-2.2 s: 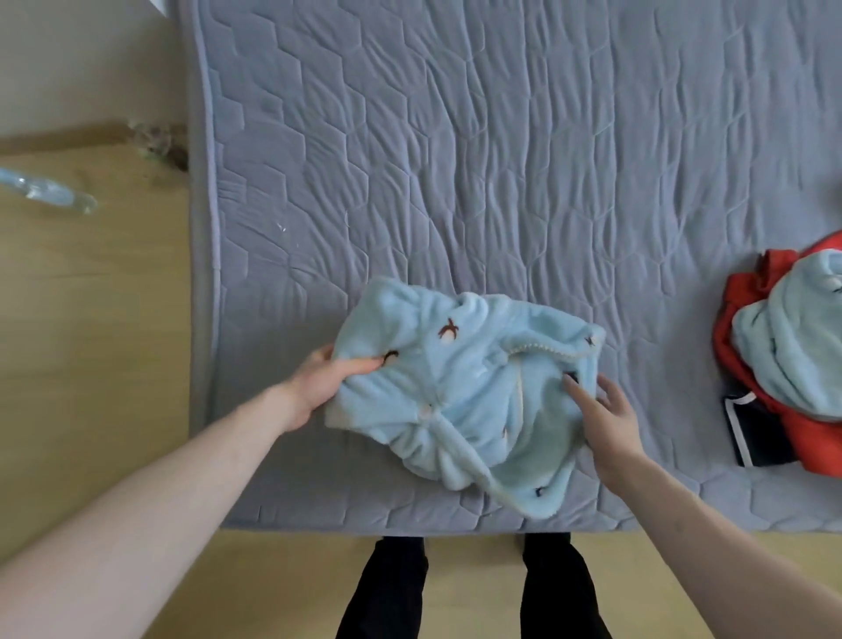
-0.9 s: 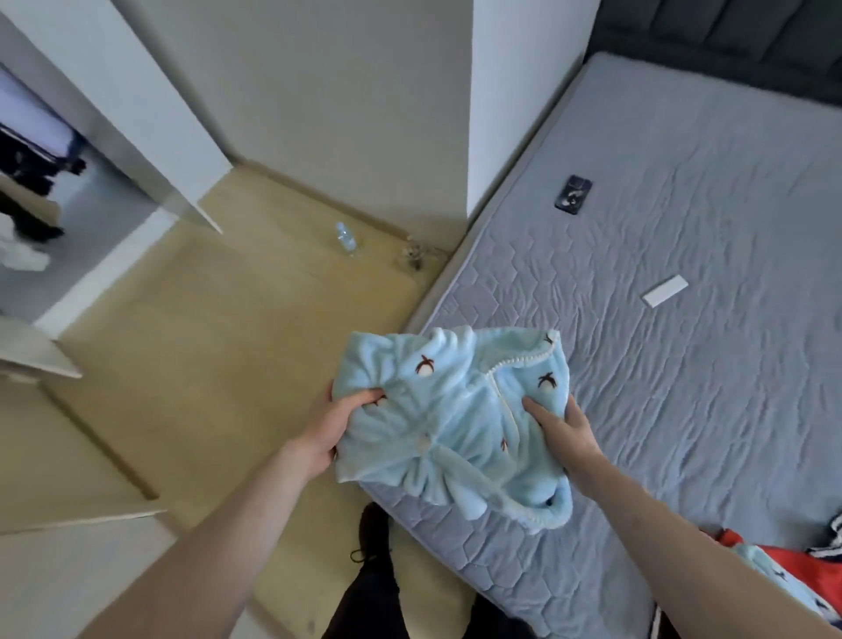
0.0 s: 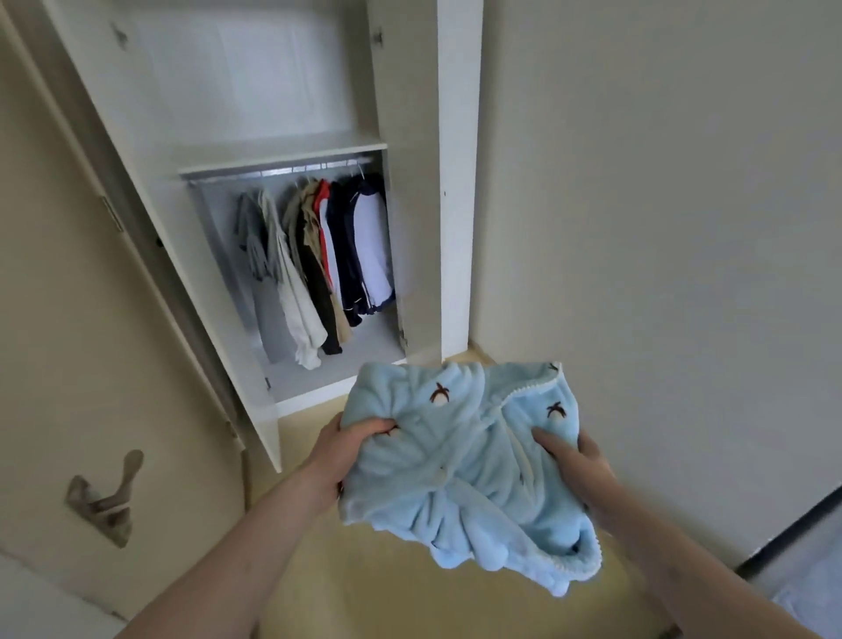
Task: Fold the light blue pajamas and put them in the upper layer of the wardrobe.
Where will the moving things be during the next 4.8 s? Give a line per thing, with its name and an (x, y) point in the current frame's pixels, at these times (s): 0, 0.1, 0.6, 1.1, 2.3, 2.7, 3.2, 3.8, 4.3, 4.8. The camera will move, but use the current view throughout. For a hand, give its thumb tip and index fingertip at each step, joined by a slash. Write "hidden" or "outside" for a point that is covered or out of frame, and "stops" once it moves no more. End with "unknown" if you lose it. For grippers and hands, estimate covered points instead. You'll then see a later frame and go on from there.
light blue fleece pajama top: (467, 468) (439, 415) (366, 228) (288, 151) (249, 97) (245, 127) (235, 105) (225, 114) (217, 112) (218, 108)
left hand: (396, 427)/(389, 418) (373, 388)/(369, 384) (313, 221)/(307, 225) (244, 136)/(244, 147) (213, 80)/(215, 91) (211, 108)/(206, 123) (248, 132)/(235, 112) (234, 140)/(220, 117) (227, 137)/(215, 116) (223, 142)/(217, 122)
right hand: (536, 430)/(540, 427) (505, 384)/(510, 382) (411, 211)/(415, 213) (326, 135)/(331, 139) (267, 79)/(271, 79) (262, 110)/(268, 115) (250, 123)/(249, 111) (242, 139)/(239, 123) (236, 136)/(233, 122) (246, 142)/(245, 121)

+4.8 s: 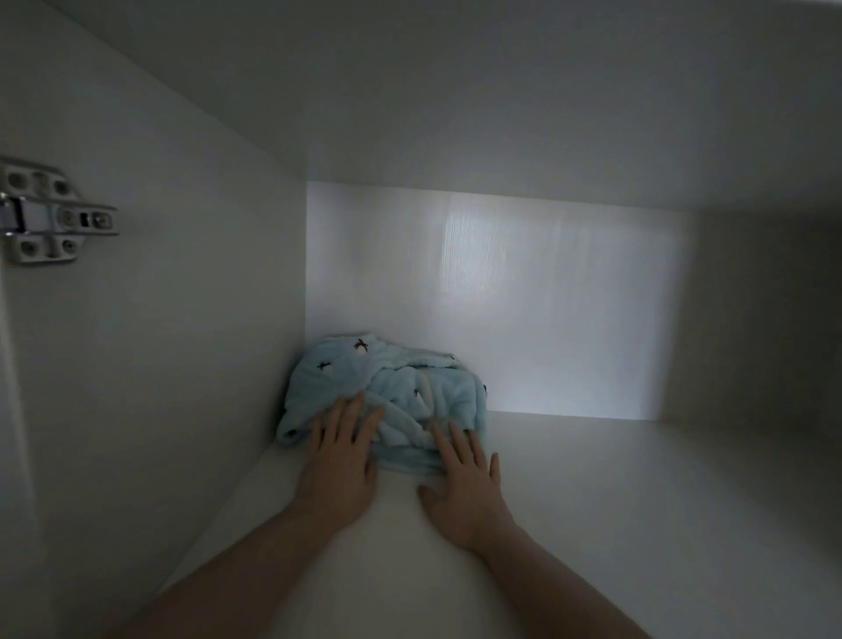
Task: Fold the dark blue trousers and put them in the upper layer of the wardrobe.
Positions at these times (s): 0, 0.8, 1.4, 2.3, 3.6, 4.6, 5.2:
light blue fleece pajama top: (385, 395) (601, 531) hidden hidden hidden hidden hidden
left hand: (367, 465)/(373, 412) outside unknown
right hand: (421, 486)/(438, 421) outside unknown

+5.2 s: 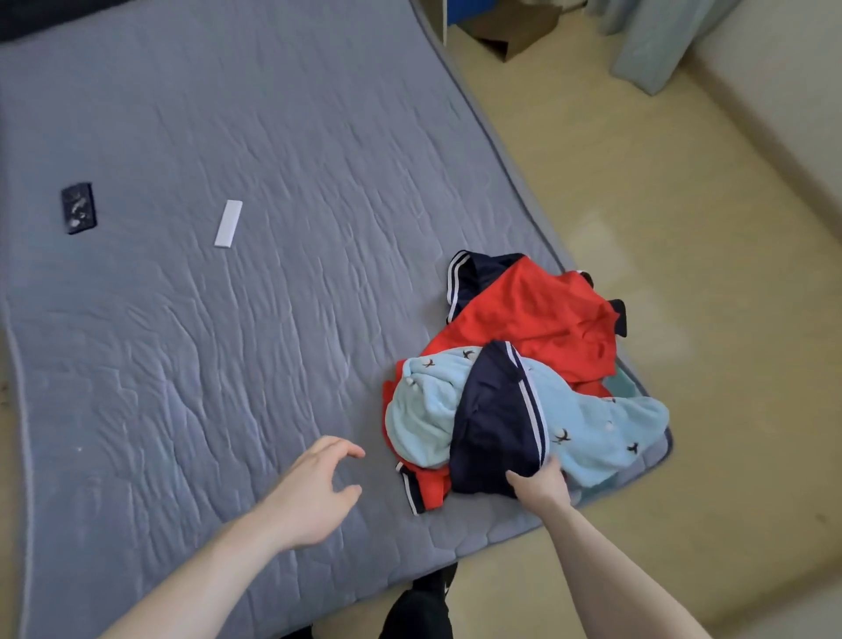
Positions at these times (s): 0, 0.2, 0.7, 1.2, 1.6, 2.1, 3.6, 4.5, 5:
dark blue trousers with white stripes: (497, 422) (490, 423) (501, 458) outside outside outside outside outside hidden
left hand: (356, 480)/(364, 451) (343, 484)/(349, 455) (328, 605)/(346, 553) outside outside unknown
right hand: (508, 473)/(542, 460) (509, 477)/(515, 490) (567, 535)/(583, 601) unknown

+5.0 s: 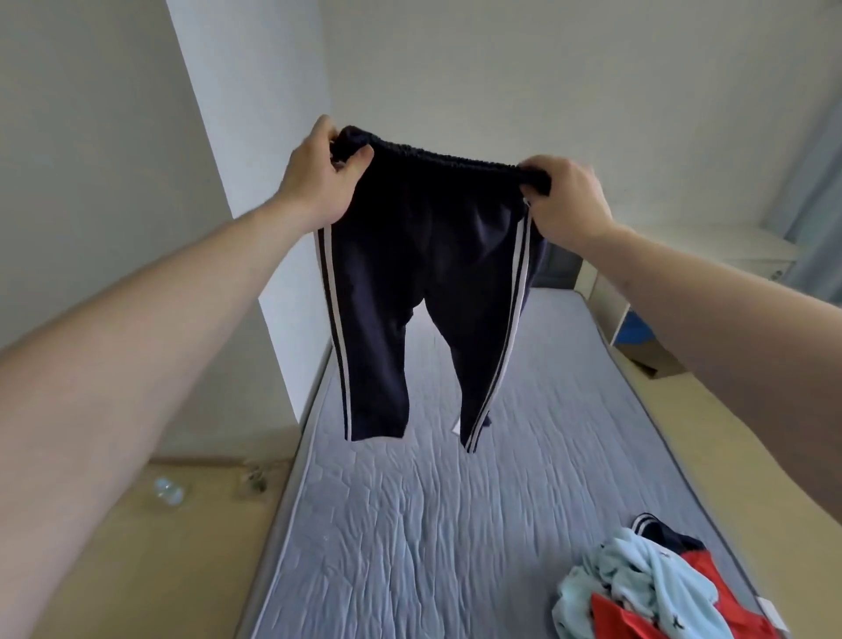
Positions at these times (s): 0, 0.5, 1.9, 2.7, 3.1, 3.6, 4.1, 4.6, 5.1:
dark blue trousers with white stripes: (424, 283) (415, 385) (423, 610) (457, 580) (457, 581) (460, 572) (471, 562) (469, 549) (464, 541)
left hand: (367, 146)/(340, 153) (377, 372)/(363, 373) outside outside outside (450, 557)/(429, 562) (499, 543)/(491, 522) (419, 536)/(396, 526) (397, 531)/(379, 520)
right hand: (530, 186)/(519, 175) (503, 388)/(487, 376) outside outside (500, 637)/outside outside outside (503, 605)/(504, 581) (432, 512)/(436, 489)

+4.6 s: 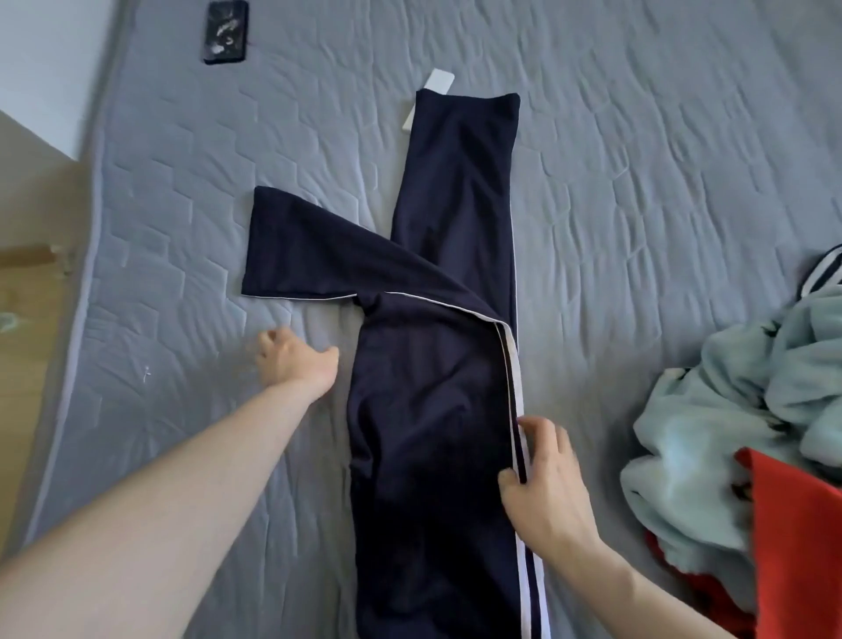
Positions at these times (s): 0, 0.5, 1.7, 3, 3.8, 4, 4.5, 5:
dark blue trousers with white stripes: (434, 369) (423, 353) (444, 305) (443, 400) (433, 488) (431, 520) (428, 447) (435, 383)
left hand: (333, 347)/(284, 334) (304, 337)/(267, 323) (342, 353)/(261, 325) (350, 466)/(311, 425) outside outside (350, 487)/(364, 492) (366, 494)/(337, 471)
right hand: (509, 475)/(513, 425) (347, 302)/(355, 252) (500, 141)/(494, 163) (504, 517)/(510, 525) outside outside (523, 518)/(507, 521) (498, 500)/(545, 470)

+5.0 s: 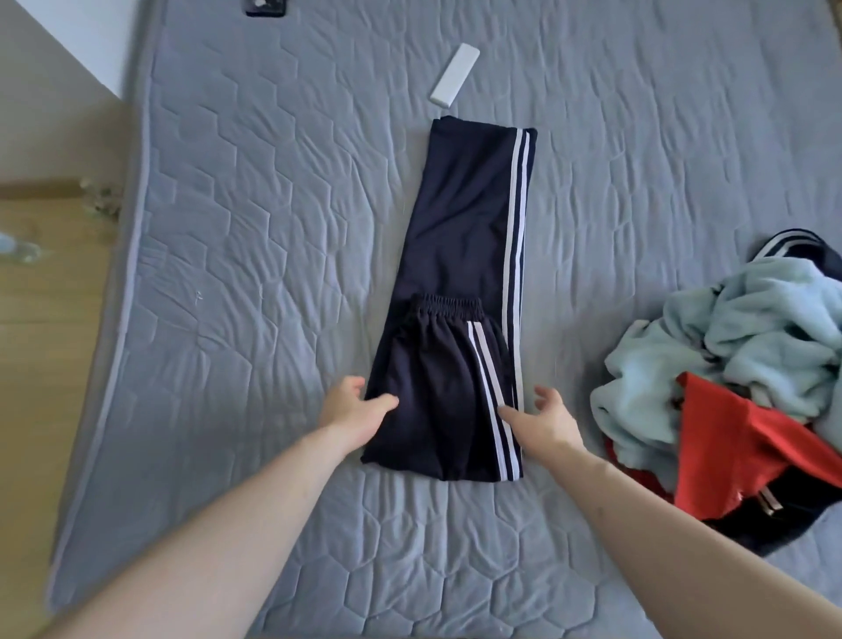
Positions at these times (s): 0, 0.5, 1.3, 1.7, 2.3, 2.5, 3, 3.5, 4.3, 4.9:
dark blue trousers with white stripes: (454, 316) (456, 317) (457, 563) (469, 462) (465, 380) (465, 377) (455, 436) (486, 467) (480, 539) hidden
left hand: (396, 396)/(368, 383) (401, 409)/(396, 406) outside (398, 485)/(412, 488) (416, 383)/(391, 378) (429, 405)/(390, 400) (475, 500)/(452, 499) (438, 414)/(411, 394) (421, 555)/(408, 530) unknown
right hand: (499, 404)/(534, 390) (480, 415)/(489, 416) outside (550, 514)/(553, 514) (514, 396)/(545, 396) (498, 436)/(528, 435) (529, 481)/(526, 467) (532, 490)/(573, 503) (561, 544)/(561, 509) unknown

